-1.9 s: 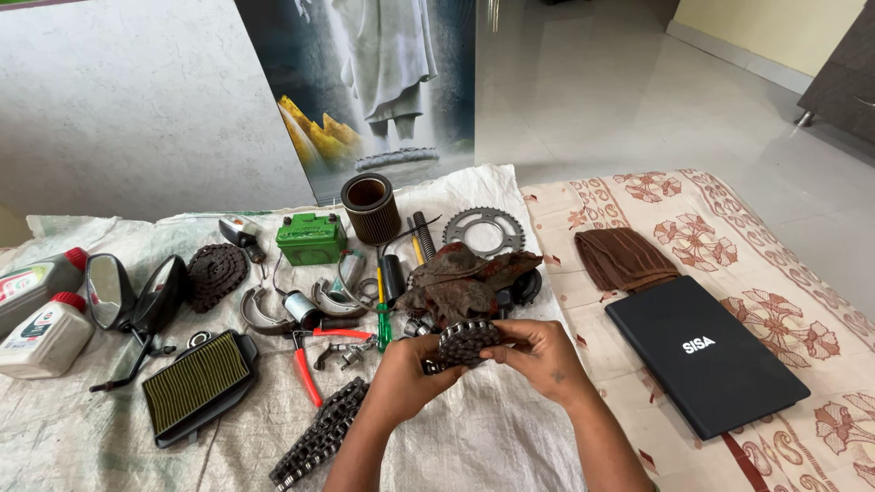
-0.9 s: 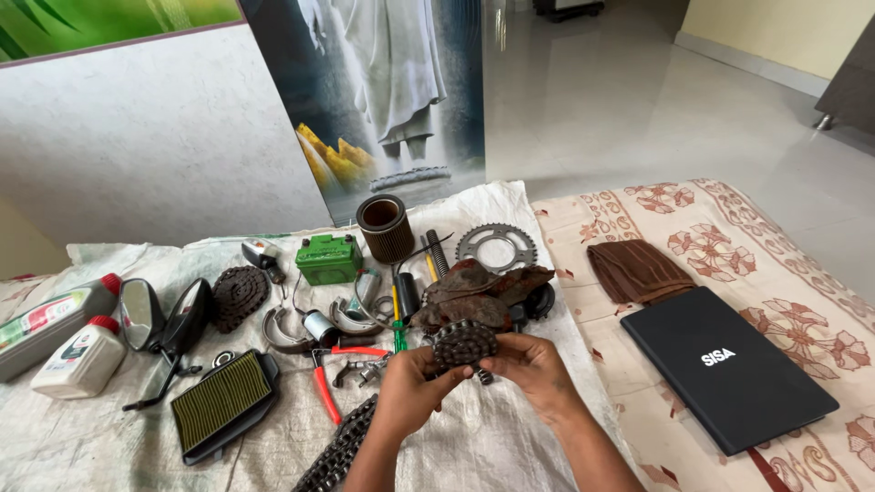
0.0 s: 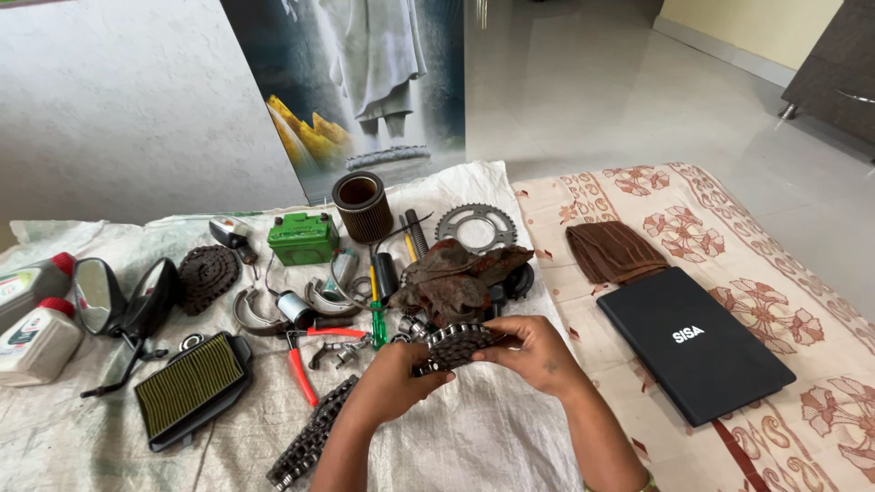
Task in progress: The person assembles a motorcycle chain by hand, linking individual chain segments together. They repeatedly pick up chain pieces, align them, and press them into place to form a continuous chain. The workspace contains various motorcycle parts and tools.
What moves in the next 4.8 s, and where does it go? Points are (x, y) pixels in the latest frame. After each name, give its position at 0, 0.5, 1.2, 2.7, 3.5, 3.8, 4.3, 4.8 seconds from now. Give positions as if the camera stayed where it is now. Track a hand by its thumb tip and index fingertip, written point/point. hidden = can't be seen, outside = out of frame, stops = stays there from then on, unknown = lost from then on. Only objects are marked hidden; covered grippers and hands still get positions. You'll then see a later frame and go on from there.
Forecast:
dark metal roller chain with shiny links: (457, 344) (460, 348) (448, 335) (464, 355) (462, 346) (458, 347) (457, 375) (460, 376)
left hand: (449, 380)/(434, 379) (445, 379)/(440, 370) (440, 366)/(425, 369) (440, 383)/(441, 372) (448, 375)/(436, 368) (449, 384)/(442, 373) (470, 360)/(458, 345) (465, 350)/(449, 344)

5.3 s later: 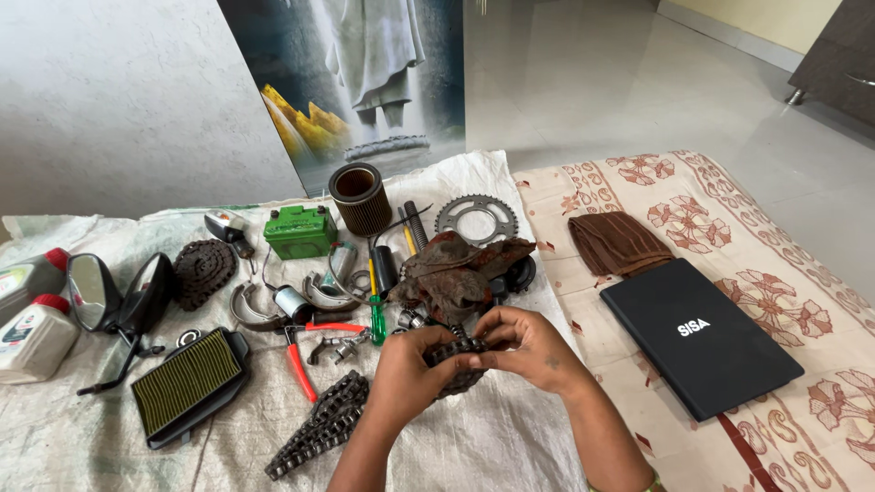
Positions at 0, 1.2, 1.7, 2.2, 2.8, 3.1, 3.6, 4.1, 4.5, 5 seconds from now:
dark metal roller chain with shiny links: (457, 366) (420, 341) (419, 339) (416, 334) (455, 312) (469, 322) (468, 337) (454, 315) (446, 327) (452, 340)
left hand: (474, 364)/(455, 349) (413, 327)/(396, 320) (404, 322)/(397, 321) (391, 321)/(390, 327) (447, 333)/(449, 311) (454, 366)/(446, 358) (460, 373)/(446, 362) (447, 344)/(447, 337) (446, 357)/(435, 355) (449, 369)/(440, 354)
right hand: (472, 363)/(476, 342) (436, 362)/(433, 343) (435, 370)/(429, 348) (434, 362)/(430, 340) (476, 330)/(473, 313) (495, 331)/(490, 309) (496, 344)/(488, 320) (475, 327)/(472, 318) (460, 345)/(457, 334) (470, 351)/(465, 335)

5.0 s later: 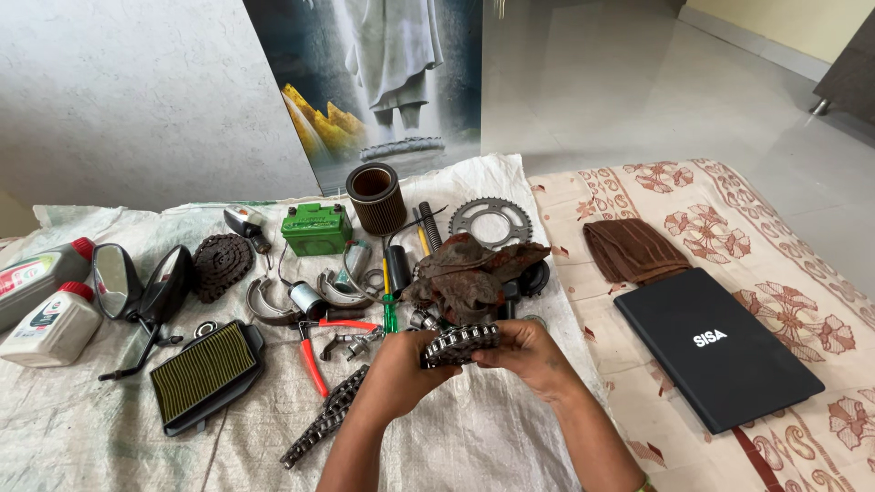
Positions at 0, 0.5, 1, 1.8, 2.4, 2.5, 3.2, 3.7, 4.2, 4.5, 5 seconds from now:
left hand: (456, 373)/(448, 358) (460, 376)/(446, 357) (460, 378)/(446, 363) (453, 331)/(439, 325) (444, 327)/(434, 335) (444, 327)/(434, 332) (430, 327)/(422, 331) stops
right hand: (477, 357)/(472, 340) (476, 355)/(472, 334) (474, 357)/(472, 336) (478, 354)/(476, 334) (479, 340)/(472, 348) (478, 335)/(477, 351) (464, 356)/(460, 351) (457, 362)/(453, 347) (460, 364)/(454, 338) (458, 365)/(453, 339) (464, 364)/(459, 335)

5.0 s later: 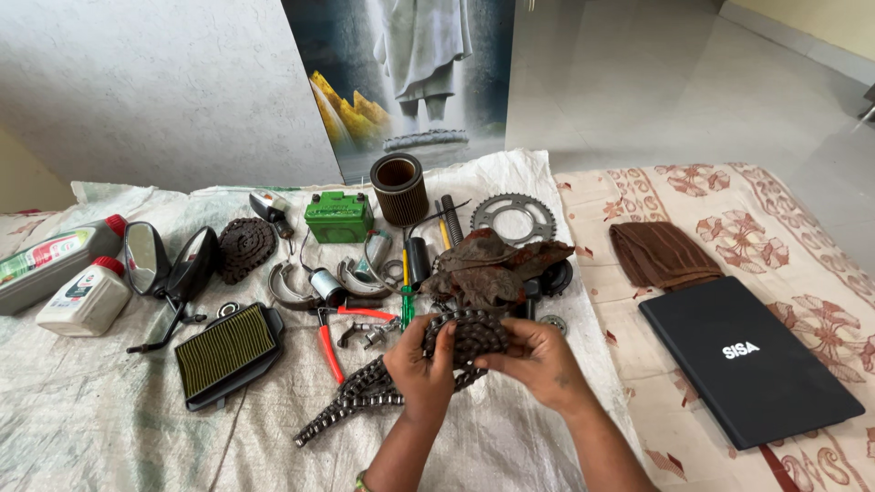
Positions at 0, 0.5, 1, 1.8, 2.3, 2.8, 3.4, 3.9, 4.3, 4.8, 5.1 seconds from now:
dark metal roller chain with shiny links: (472, 336) (513, 329) (508, 334) (511, 322) (499, 343) (500, 348) (492, 328) (499, 347) (506, 358) (518, 387) (513, 381)
left hand: (449, 322)/(441, 319) (497, 379)/(480, 366) (490, 368)/(486, 355) (486, 367)/(486, 351) (483, 380)/(478, 359) (481, 382)/(475, 362) (477, 356)/(463, 356) (474, 382)/(469, 357) (481, 392)/(477, 371) (483, 419)/(487, 389) (493, 409)/(489, 380)
right hand: (484, 361)/(480, 331) (532, 344)/(528, 323) (526, 349)/(525, 329) (528, 340)/(527, 318) (521, 357)/(517, 334) (519, 365)/(515, 343) (512, 344)/(505, 319) (503, 366)/(500, 355) (509, 381)/(509, 367) (537, 408)/(545, 388) (540, 397)/(538, 376)

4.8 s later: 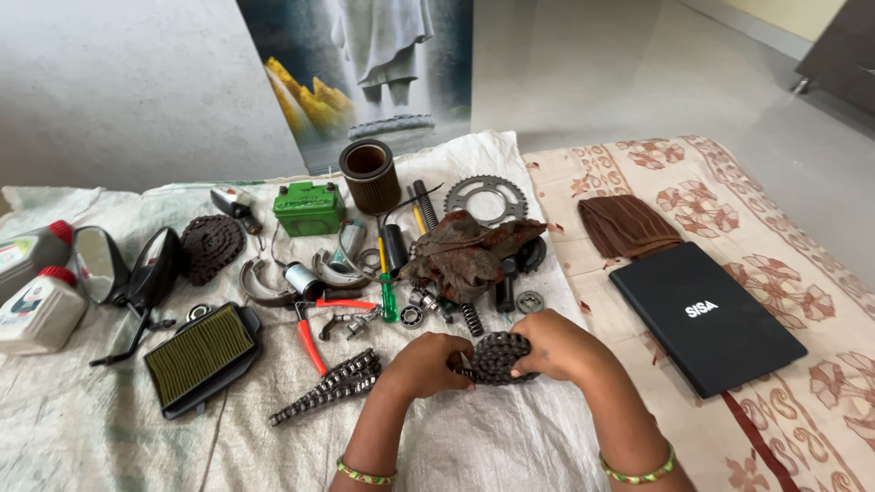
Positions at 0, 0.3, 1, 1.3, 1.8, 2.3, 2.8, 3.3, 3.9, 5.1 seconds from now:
dark metal roller chain with shiny links: (498, 358) (493, 353) (485, 357) (490, 357) (496, 359) (478, 361) (461, 368) (443, 371) (450, 361) (462, 369)
left hand: (467, 391)/(469, 363) (475, 381)/(470, 354) (474, 379)/(473, 356) (472, 378)/(470, 352) (483, 385)/(482, 345) (415, 392)/(417, 375) (407, 397)/(410, 377) (437, 381)/(435, 358) (425, 375)/(428, 345) (381, 404)/(363, 373)
right hand: (516, 376)/(522, 357) (518, 365)/(516, 346) (512, 368)/(507, 347) (504, 377)/(500, 348) (514, 374)/(509, 354) (507, 369)/(502, 351) (496, 352)/(491, 354) (467, 350)/(464, 351) (473, 379)/(477, 370) (477, 393)/(474, 357)

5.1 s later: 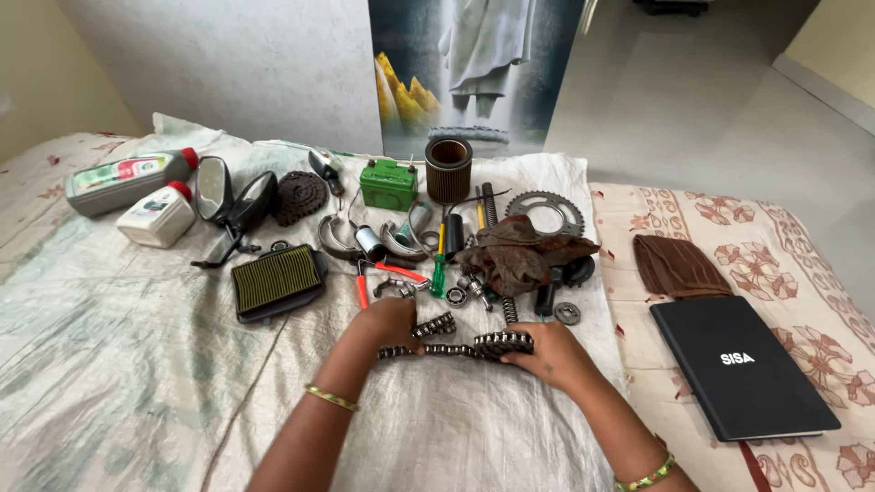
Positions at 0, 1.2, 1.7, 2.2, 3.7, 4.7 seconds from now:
dark metal roller chain with shiny links: (498, 344) (496, 347) (507, 349) (516, 351) (500, 348) (504, 347)
left hand: (420, 356)/(408, 328) (337, 288)/(324, 276) (459, 356)/(464, 343) (471, 360)/(474, 347) (473, 341)/(489, 318) (485, 343)/(493, 325)
right hand: (508, 365)/(511, 336) (508, 368)/(508, 339) (523, 369)/(518, 342) (531, 373)/(531, 346) (522, 373)/(525, 364) (510, 371)/(516, 354)

